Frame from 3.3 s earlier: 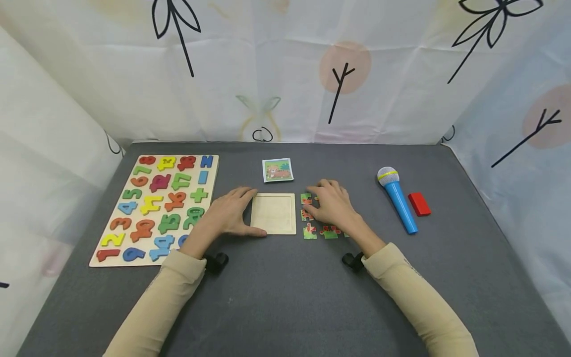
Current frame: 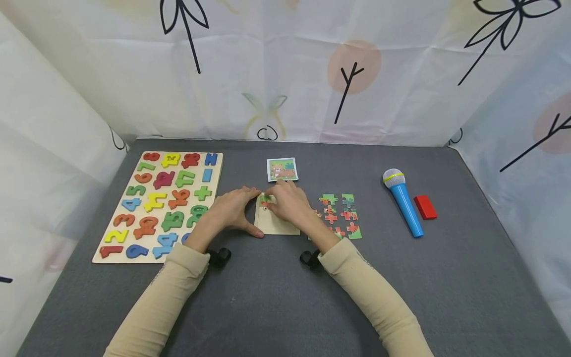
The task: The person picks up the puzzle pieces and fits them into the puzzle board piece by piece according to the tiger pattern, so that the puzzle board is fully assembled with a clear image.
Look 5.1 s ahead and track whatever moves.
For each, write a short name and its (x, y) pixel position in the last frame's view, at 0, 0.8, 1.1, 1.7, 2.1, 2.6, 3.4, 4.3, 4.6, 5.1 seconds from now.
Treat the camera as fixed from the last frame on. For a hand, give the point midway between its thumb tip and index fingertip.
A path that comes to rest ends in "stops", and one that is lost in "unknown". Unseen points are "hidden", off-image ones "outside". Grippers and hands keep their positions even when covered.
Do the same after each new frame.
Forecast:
green edge puzzle piece with tiger ear: (328, 198) (328, 198) (328, 198) (329, 198) (328, 198) (327, 198) (309, 197) (277, 200) stops
right hand: (263, 201) (306, 191) (319, 195) (322, 199) (322, 200) (321, 199) (301, 198) (269, 204) stops

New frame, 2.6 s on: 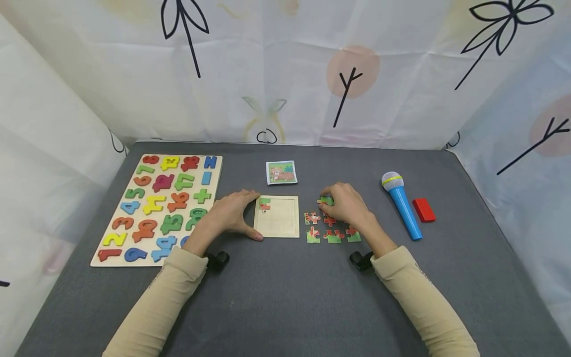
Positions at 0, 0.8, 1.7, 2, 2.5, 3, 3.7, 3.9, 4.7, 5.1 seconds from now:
green edge puzzle piece with tiger ear: (326, 200) (308, 200) (276, 203) stops
right hand: (320, 202) (300, 201) (268, 206) (266, 204) (266, 204) (268, 205) (292, 196) (309, 194) (340, 202) (340, 202)

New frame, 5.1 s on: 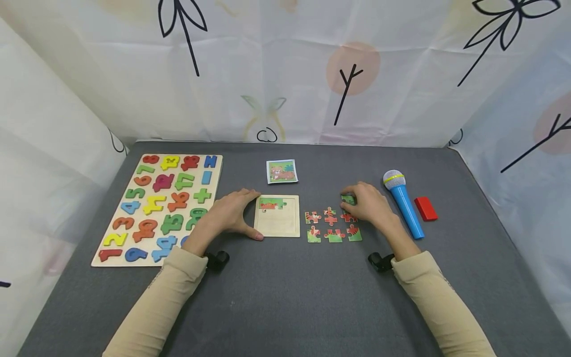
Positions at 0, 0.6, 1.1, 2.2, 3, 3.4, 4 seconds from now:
green corner puzzle piece with tree: (348, 199) (348, 200) (347, 199) (310, 199) (286, 202) stops
right hand: (341, 201) (341, 201) (341, 200) (302, 201) (281, 204) stops

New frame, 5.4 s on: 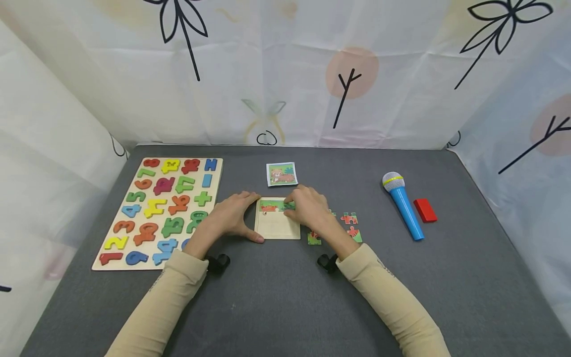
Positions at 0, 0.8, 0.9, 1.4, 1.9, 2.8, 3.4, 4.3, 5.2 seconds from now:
edge puzzle piece with tiger face: (311, 220) (311, 220) (311, 220) (311, 220) (313, 218) (306, 216) (278, 215) (265, 216) (267, 215)
right hand: (282, 209) (297, 202) (300, 204) (304, 218) (303, 222) (296, 218) (269, 219) (256, 219) (263, 218)

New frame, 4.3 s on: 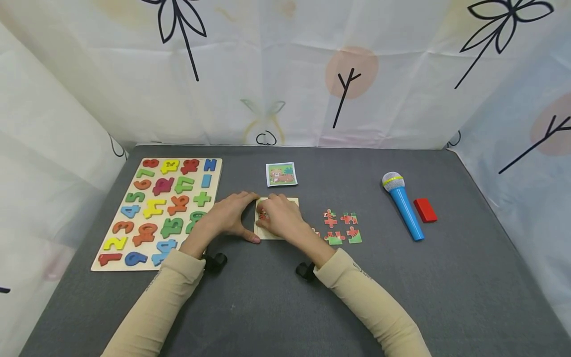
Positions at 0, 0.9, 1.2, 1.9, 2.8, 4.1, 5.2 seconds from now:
orange cross-shaped puzzle piece: (330, 218) (330, 218) (330, 218) (330, 218) (330, 218) (324, 215) (284, 211)
right hand: (256, 219) (263, 218) (264, 219) (267, 216) (315, 218) (315, 220) (276, 217)

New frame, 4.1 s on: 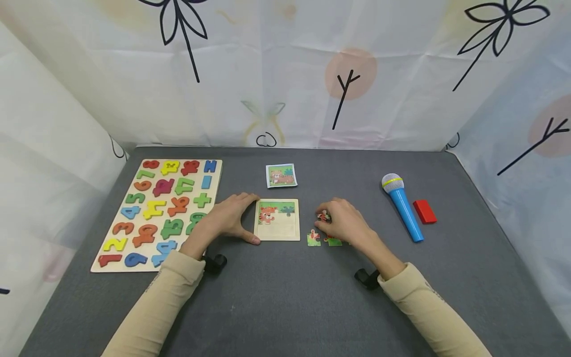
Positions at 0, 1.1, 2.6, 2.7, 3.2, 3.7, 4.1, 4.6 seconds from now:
orange cross-shaped puzzle piece: (324, 216) (284, 212) (277, 216) stops
right hand: (315, 221) (275, 218) (272, 221) (273, 221) (273, 220) (295, 217) (320, 220) (334, 220)

